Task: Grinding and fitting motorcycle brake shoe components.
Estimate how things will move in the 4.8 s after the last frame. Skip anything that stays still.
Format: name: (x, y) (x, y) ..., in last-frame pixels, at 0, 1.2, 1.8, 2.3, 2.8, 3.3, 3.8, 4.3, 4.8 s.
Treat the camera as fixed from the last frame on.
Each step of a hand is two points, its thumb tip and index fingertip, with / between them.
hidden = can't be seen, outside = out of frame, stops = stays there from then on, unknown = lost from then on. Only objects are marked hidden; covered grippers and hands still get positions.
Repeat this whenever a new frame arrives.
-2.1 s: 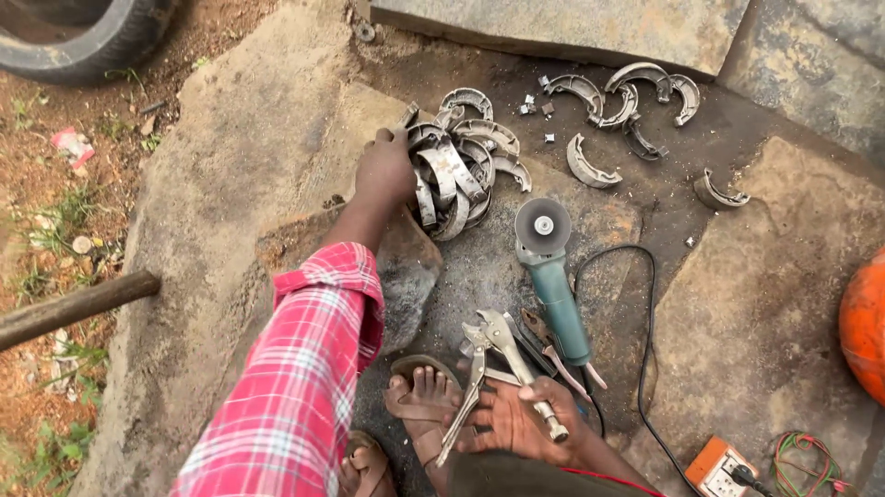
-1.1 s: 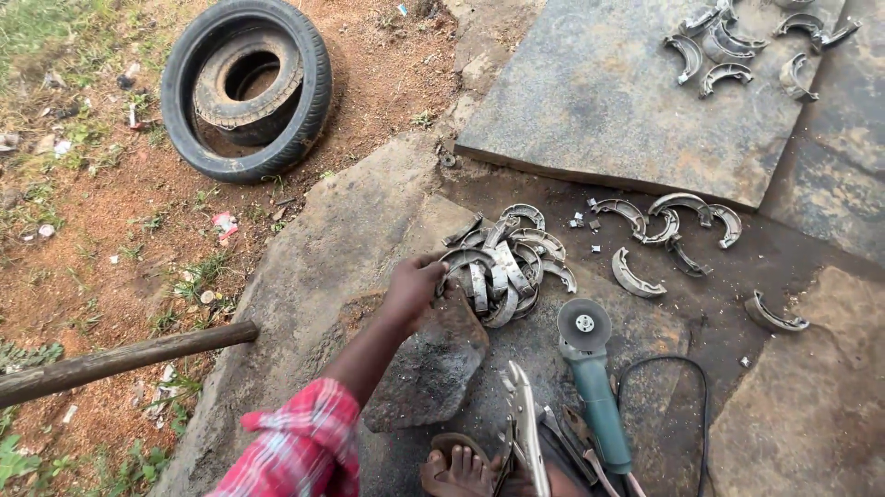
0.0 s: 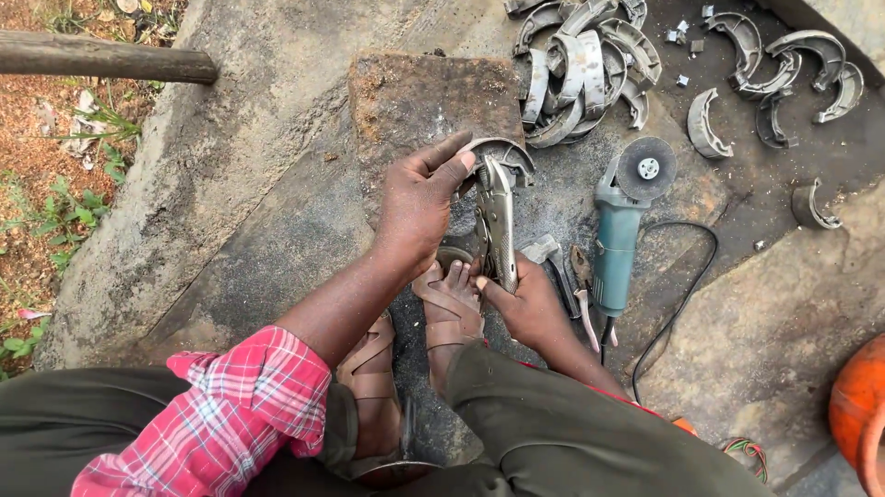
silver locking pliers: (496, 221) (472, 197) (428, 163) (424, 164) (424, 164) (424, 164) (432, 178) (452, 155) (453, 157)
curved metal brake shoe: (501, 149) (513, 137) (492, 121) (494, 115) (494, 115) (494, 115) (494, 132) (523, 118) (522, 116)
teal angle grinder: (618, 228) (618, 228) (623, 227) (652, 237) (635, 228) (641, 243) (603, 255) (591, 225) (594, 218)
left hand: (469, 161)/(469, 136) (442, 271)/(440, 266) (403, 205)/(386, 158) (596, 348)/(568, 254) (621, 322)/(604, 264) (616, 333)/(593, 289) (400, 216)/(378, 163) (393, 187)/(394, 139) (400, 190)/(396, 142)
right hand: (481, 286)/(478, 267) (442, 266)/(431, 230) (596, 253)/(636, 243) (610, 264)/(618, 255) (691, 234)/(627, 209) (675, 259)/(612, 244) (577, 285)/(602, 251) (557, 263)/(579, 236) (559, 258)/(579, 232)

